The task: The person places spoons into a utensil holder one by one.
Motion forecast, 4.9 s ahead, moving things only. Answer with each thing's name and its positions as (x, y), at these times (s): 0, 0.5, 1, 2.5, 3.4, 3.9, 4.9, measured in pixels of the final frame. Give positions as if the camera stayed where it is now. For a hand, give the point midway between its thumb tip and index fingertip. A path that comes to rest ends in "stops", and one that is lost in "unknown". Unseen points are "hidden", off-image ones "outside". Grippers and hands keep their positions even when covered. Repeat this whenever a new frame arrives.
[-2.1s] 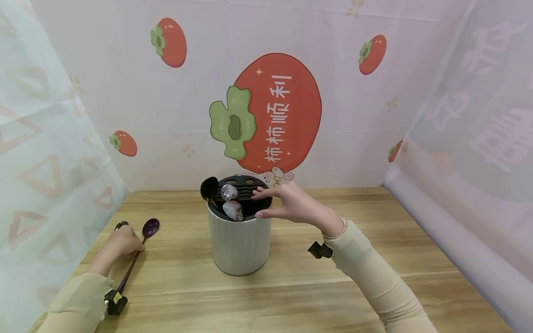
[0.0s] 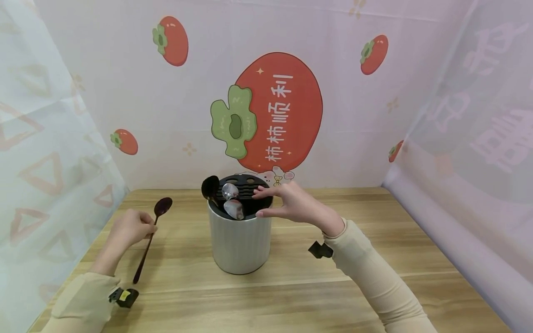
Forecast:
purple long-handled spoon: (151, 239) (157, 232) (164, 225) (180, 210) (190, 198) (197, 189) (203, 171)
left hand: (153, 230) (160, 223) (167, 215) (180, 202) (189, 191) (196, 183) (201, 164)

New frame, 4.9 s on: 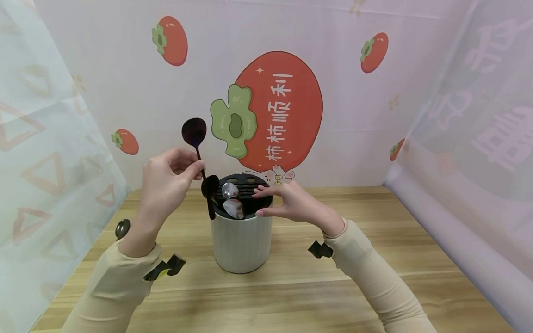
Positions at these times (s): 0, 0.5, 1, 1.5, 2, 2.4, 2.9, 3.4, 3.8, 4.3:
purple long-handled spoon: (202, 170) (201, 163) (207, 168) (212, 170) (214, 174) stops
left hand: (201, 164) (199, 158) (205, 161) (210, 164) (212, 168) (214, 173) (215, 183) (192, 188) (177, 192) (158, 200)

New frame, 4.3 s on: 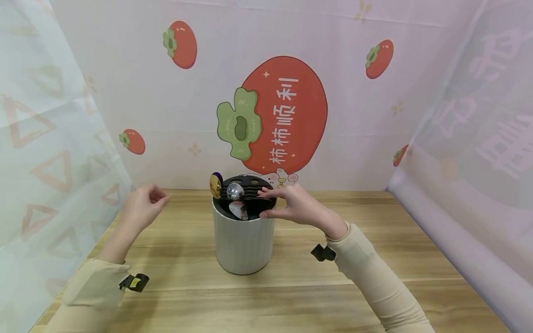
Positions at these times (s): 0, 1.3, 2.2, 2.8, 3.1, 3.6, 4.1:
black long-handled spoon: (130, 242) (130, 242) (111, 256) (115, 256) (116, 255) (119, 255) (124, 251)
left hand: (164, 200) (125, 228) (114, 248) unknown

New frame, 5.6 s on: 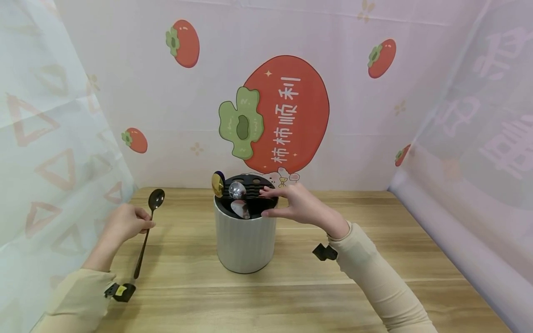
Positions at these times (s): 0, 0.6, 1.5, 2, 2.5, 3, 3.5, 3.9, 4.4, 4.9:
black long-handled spoon: (147, 233) (158, 225) (174, 212) (184, 205) (193, 195) (199, 185) (206, 175) (207, 164) (211, 162) (215, 165)
left hand: (150, 226) (160, 218) (177, 206) (186, 200) (194, 192) (200, 182) (206, 172) (207, 162) (211, 157) (216, 165)

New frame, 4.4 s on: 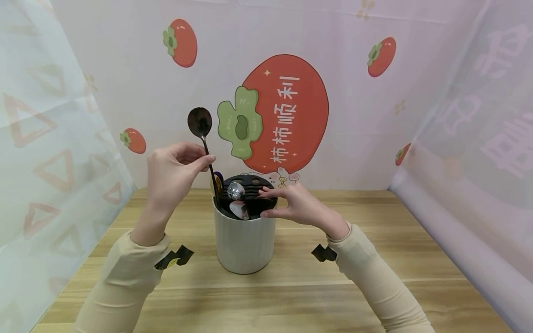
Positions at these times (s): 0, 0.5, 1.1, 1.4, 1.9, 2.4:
black long-handled spoon: (209, 162) (213, 166) (213, 176) (214, 179) (217, 186) (218, 193)
left hand: (209, 157) (214, 165) (214, 179) (215, 185) (217, 193) (192, 197)

